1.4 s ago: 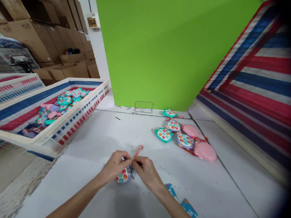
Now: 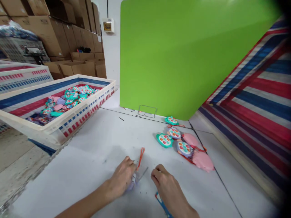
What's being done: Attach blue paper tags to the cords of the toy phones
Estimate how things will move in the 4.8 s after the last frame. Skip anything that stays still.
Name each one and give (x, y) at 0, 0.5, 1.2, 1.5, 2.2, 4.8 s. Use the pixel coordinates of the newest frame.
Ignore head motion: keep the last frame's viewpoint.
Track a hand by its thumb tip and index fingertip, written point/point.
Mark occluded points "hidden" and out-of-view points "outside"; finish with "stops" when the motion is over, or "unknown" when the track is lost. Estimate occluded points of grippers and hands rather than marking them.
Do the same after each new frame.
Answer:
purple toy phone with orange cord: (132, 182) (133, 184) (159, 203) (163, 208) outside hidden
blue paper tag: (143, 175) (138, 178) (176, 205) outside outside hidden
left hand: (134, 171)/(136, 178) (131, 173)/(134, 177) (167, 178)/(161, 184) (181, 197)/(176, 200) (185, 201)/(176, 206) outside
right hand: (156, 174)/(152, 182) (170, 184)/(166, 191) (179, 181)/(175, 180) (181, 190)/(175, 186) (181, 195)/(176, 195) outside

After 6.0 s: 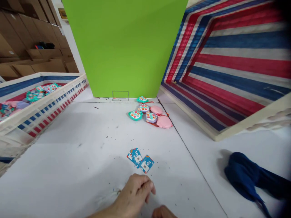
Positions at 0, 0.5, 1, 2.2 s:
blue paper tag: (146, 163) (146, 163) (151, 164) (138, 165)
left hand: (154, 182)/(157, 198) (158, 195)/(157, 207) (146, 173)/(147, 175) (134, 168)/(136, 172)

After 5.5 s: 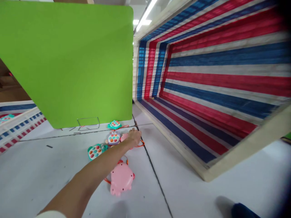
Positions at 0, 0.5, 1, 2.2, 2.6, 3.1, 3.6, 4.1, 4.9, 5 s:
pink toy phone with orange cord: (126, 137) (138, 181) hidden hidden hidden hidden hidden hidden hidden hidden
left hand: (143, 138)/(142, 134) (129, 159)/(127, 164) unknown

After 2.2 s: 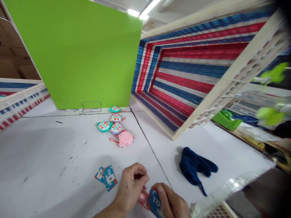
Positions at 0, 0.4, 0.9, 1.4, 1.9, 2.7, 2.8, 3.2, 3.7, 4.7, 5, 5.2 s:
pink toy phone with orange cord: (144, 197) (148, 205) (149, 206) (149, 212) (140, 205) (135, 205) (134, 204) (136, 210) (135, 208) (137, 216) (100, 200) (73, 189)
blue paper tag: hidden (168, 215) (160, 194) (161, 198) (152, 195) (145, 182) (144, 181) (141, 175) (140, 175) hidden hidden hidden
left hand: (148, 178)/(149, 177) (153, 185)/(154, 187) (156, 187)/(155, 187) (162, 187)/(157, 187) (153, 182)/(148, 183) (145, 178)/(145, 186) (145, 178)/(146, 187) (145, 182)/(145, 190) (143, 183)/(145, 192) (141, 190)/(148, 199) unknown

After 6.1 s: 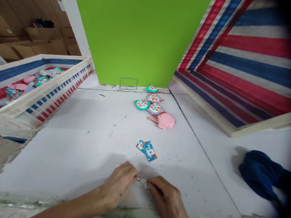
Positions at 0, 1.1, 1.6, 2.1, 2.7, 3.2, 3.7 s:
blue paper tag: (150, 151) (150, 151) (150, 151) (150, 151) (151, 153) (155, 153) (156, 152)
left hand: (135, 177)/(137, 182) (139, 185)/(141, 191) (163, 171)/(166, 183) (162, 176)/(161, 190) (145, 151)/(153, 151) (147, 150)/(148, 152) (149, 147)/(149, 151)

